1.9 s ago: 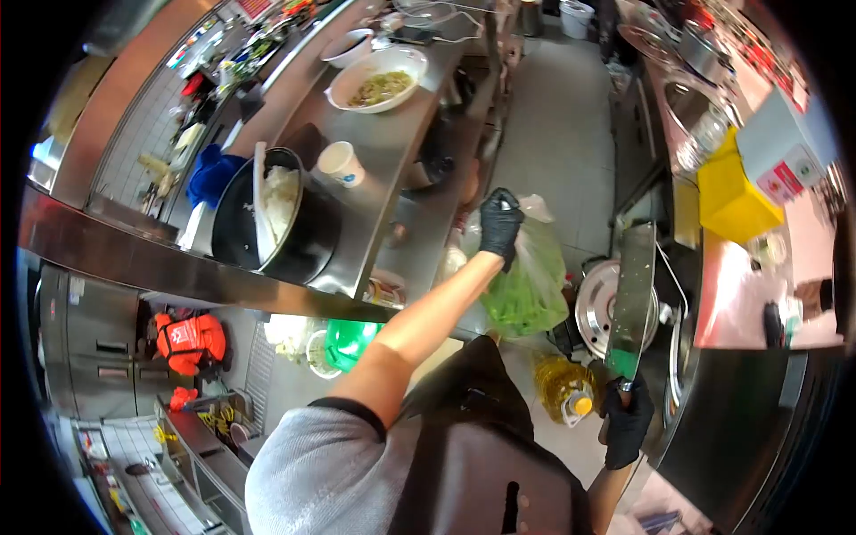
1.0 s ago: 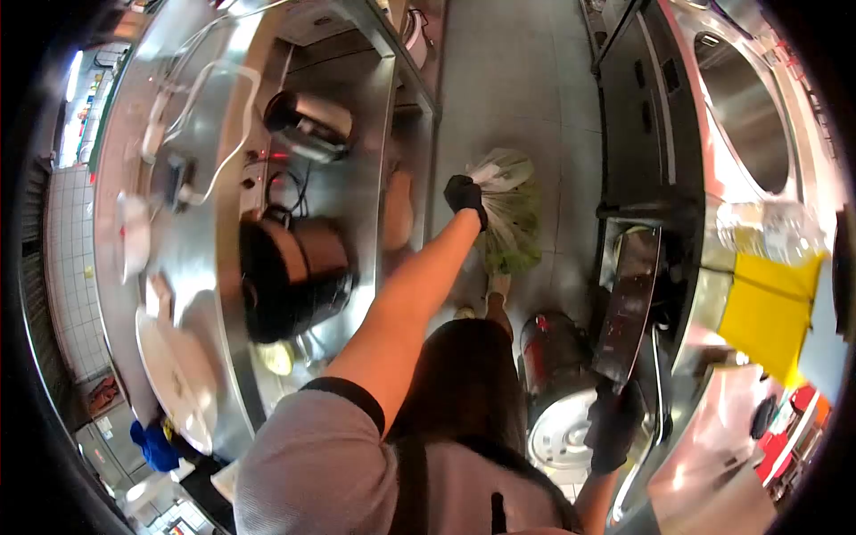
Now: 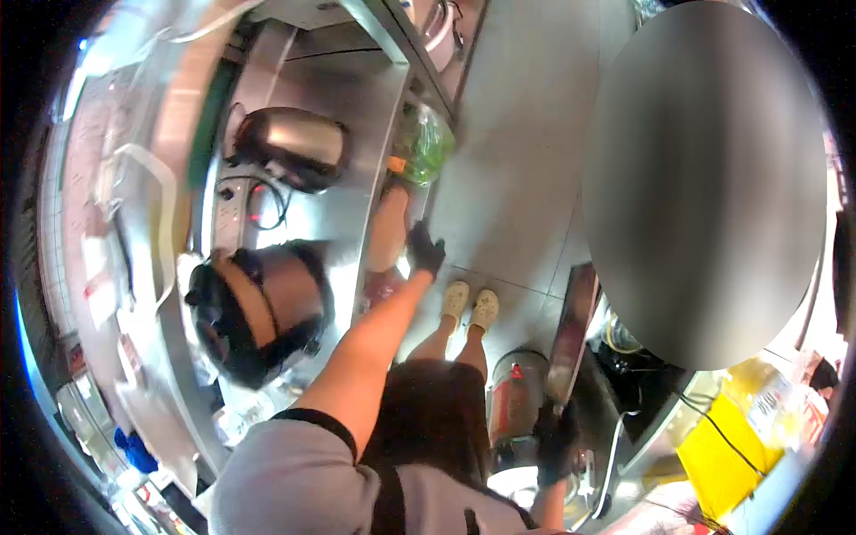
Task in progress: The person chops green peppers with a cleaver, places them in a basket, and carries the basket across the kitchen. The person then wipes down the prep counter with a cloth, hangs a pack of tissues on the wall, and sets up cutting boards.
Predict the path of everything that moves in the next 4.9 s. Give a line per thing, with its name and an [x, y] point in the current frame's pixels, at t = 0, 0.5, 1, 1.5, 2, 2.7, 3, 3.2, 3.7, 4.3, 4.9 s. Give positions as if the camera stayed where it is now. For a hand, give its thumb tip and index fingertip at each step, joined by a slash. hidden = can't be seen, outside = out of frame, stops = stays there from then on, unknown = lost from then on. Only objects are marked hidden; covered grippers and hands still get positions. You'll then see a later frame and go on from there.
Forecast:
cleaver with wooden handle: [572, 340] [512, 305] [152, 389] outside outside [253, 506] [229, 497] [224, 497] hidden hidden [175, 423]
left hand: [439, 239]/[424, 215] [354, 416]/[352, 395] outside outside outside outside outside outside outside [148, 499]/[142, 499] [122, 454]/[117, 453]
right hand: [547, 417]/[556, 400] [547, 462]/[545, 432] outside outside outside outside [242, 527]/[242, 527] [227, 523]/[227, 522] [205, 500]/[204, 499] [177, 465]/[176, 465] [174, 453]/[174, 452]

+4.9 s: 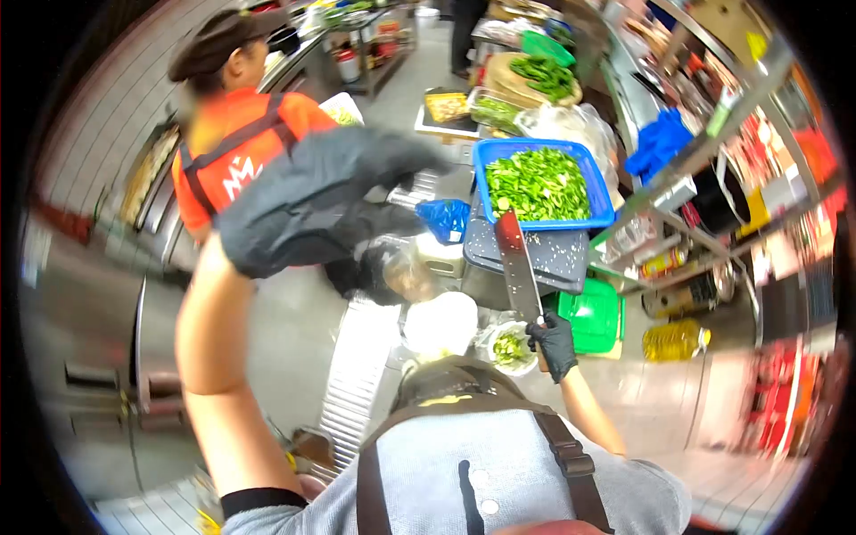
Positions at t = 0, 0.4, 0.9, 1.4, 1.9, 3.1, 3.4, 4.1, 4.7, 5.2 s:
cleaver with wooden handle: [518, 270] [562, 298] [605, 296] [565, 220] [558, 195] [551, 199] [551, 199] hidden hidden hidden
blue basket of chopped peppers: [540, 185] [540, 185] [543, 185] [452, 191] [353, 222] [363, 182] [341, 144] [354, 64] [399, 38] [429, 39]
left hand: [408, 223]/[443, 167] [467, 209]/[461, 201] [484, 205]/[480, 197] [380, 259]/[375, 251] [328, 317]/[321, 311] [207, 263]/[214, 261] [211, 283]/[208, 285] [257, 106]/[259, 109] [375, 40]/[378, 45] [405, 44]/[409, 47]
right hand: [530, 328]/[532, 324] [554, 348]/[557, 338] [601, 337]/[609, 324] [584, 260]/[585, 237] [559, 216]/[563, 202] [388, 211]/[387, 214] [359, 166]/[359, 167] [359, 78]/[358, 79] [411, 57]/[414, 57] [428, 55]/[431, 58]

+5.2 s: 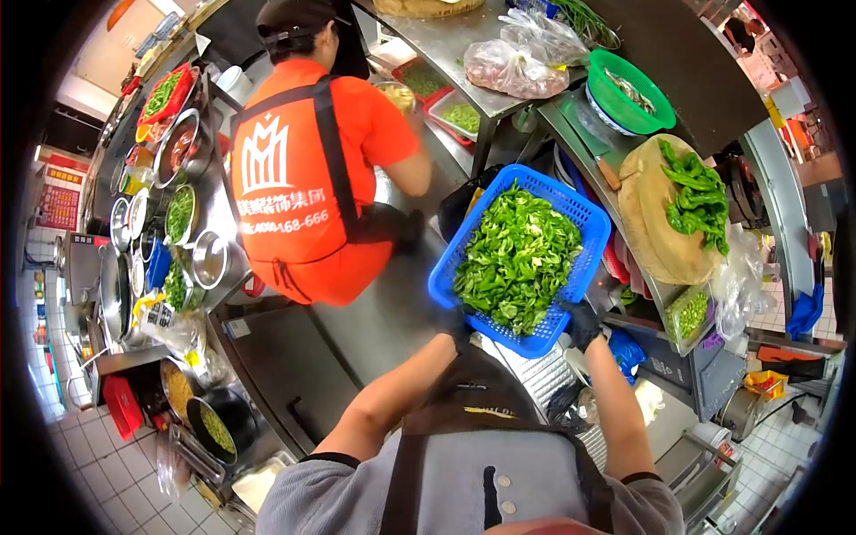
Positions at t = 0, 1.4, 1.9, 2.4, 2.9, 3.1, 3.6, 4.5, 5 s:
blue basket of chopped peppers: [520, 259] [496, 218] [516, 214] [489, 235] [470, 226] [471, 221] [467, 197] [452, 193] [474, 178]
left hand: [476, 306]/[475, 296] [457, 285]/[459, 282] [455, 281]/[457, 276] [443, 299]/[443, 297] [433, 288]/[432, 288] [439, 291]/[437, 291] [445, 266]/[444, 264] [443, 251]/[441, 251] [471, 263]/[478, 260]
right hand: [559, 303]/[559, 297] [536, 265]/[535, 259] [555, 266]/[555, 258] [538, 268]/[537, 262] [524, 258]/[526, 239] [526, 246]/[524, 240] [527, 256]/[525, 249] [517, 222]/[519, 220] [557, 221]/[554, 214]

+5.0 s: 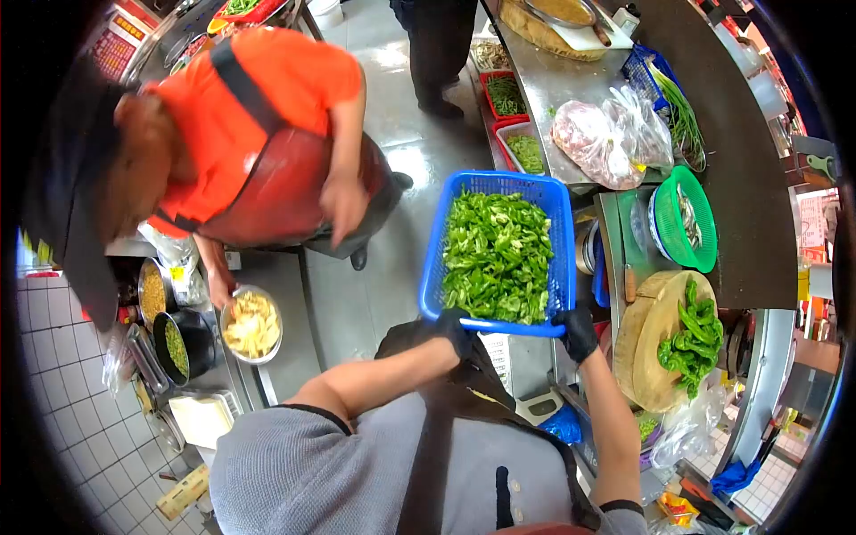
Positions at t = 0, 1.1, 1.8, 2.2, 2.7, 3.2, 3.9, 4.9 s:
blue basket of chopped peppers: [498, 253] [632, 268] [506, 136] [418, 82] [455, 80] [491, 62] [496, 58] hidden
left hand: [461, 310]/[469, 310] [586, 293]/[579, 291] [466, 180]/[478, 176] [401, 151]/[398, 151] [387, 145]/[386, 149] [372, 179]/[369, 183] [368, 150]/[367, 154] [492, 157]/[498, 165]
right hand: [553, 314]/[555, 306] [670, 350]/[672, 330] [583, 182]/[584, 181] [484, 144]/[483, 139] [489, 130]/[492, 127] [505, 94]/[507, 94] [488, 96]/[489, 97] [510, 430]/[506, 420]

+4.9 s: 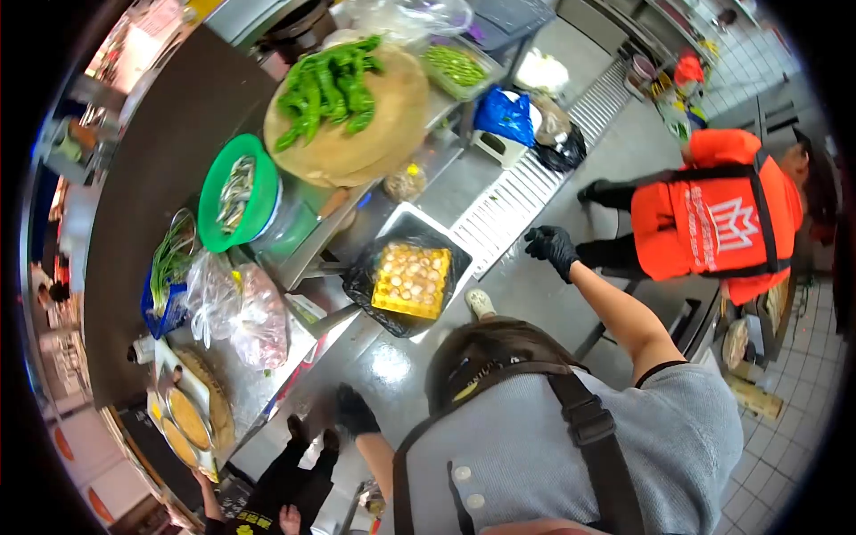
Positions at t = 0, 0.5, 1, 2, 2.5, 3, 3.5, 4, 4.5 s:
left hand: [338, 399]/[338, 387] [367, 281]/[375, 271] [524, 137]/[524, 134] [566, 24]/[565, 22] [521, 11]/[519, 11] outside outside outside outside
right hand: [534, 230]/[527, 238] [638, 245]/[630, 241] [695, 187]/[689, 184] [660, 85]/[654, 83] [687, 37]/[686, 35] [721, 49]/[722, 48] [686, 4]/[684, 3] outside outside

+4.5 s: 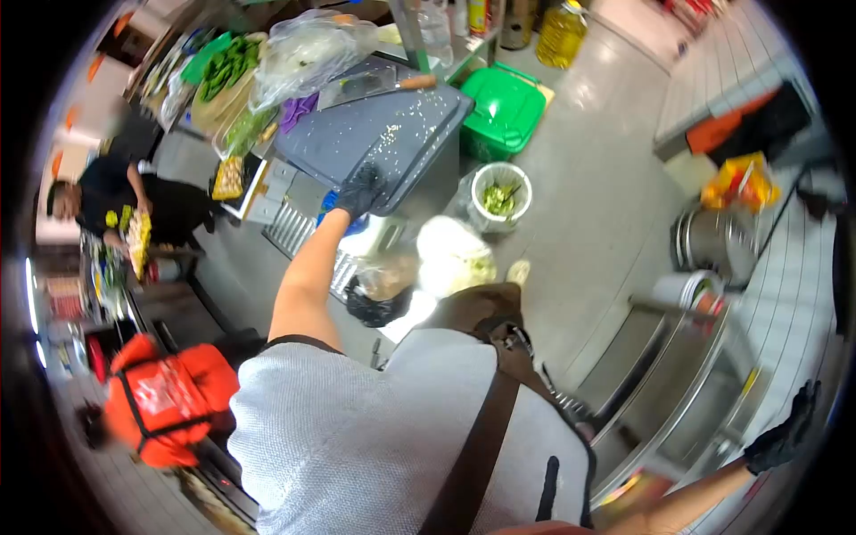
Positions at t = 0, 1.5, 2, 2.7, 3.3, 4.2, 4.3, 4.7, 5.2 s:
cleaver with wooden handle: [364, 87] [362, 89] [418, 76] [442, 71] [459, 55] [466, 67] [473, 64] [503, 50] [500, 62]
large clear plastic bag with white contents: [310, 56] [310, 56] [304, 32] [305, 4] stops
purple cloth: [297, 110] [297, 110] [297, 110] [291, 78] [295, 36] outside outside outside outside
left hand: [382, 182]/[366, 164] [303, 112]/[297, 114] [291, 51]/[276, 47] [262, 79]/[267, 75] [278, 45]/[267, 44] outside outside outside outside
right hand: [806, 409]/[816, 387] [401, 79]/[406, 78] [484, 74]/[475, 66] [514, 75]/[505, 68] [538, 76]/[533, 67] [553, 82]/[550, 73] [560, 83]/[559, 75] [575, 85]/[578, 79] [573, 94]/[569, 87]

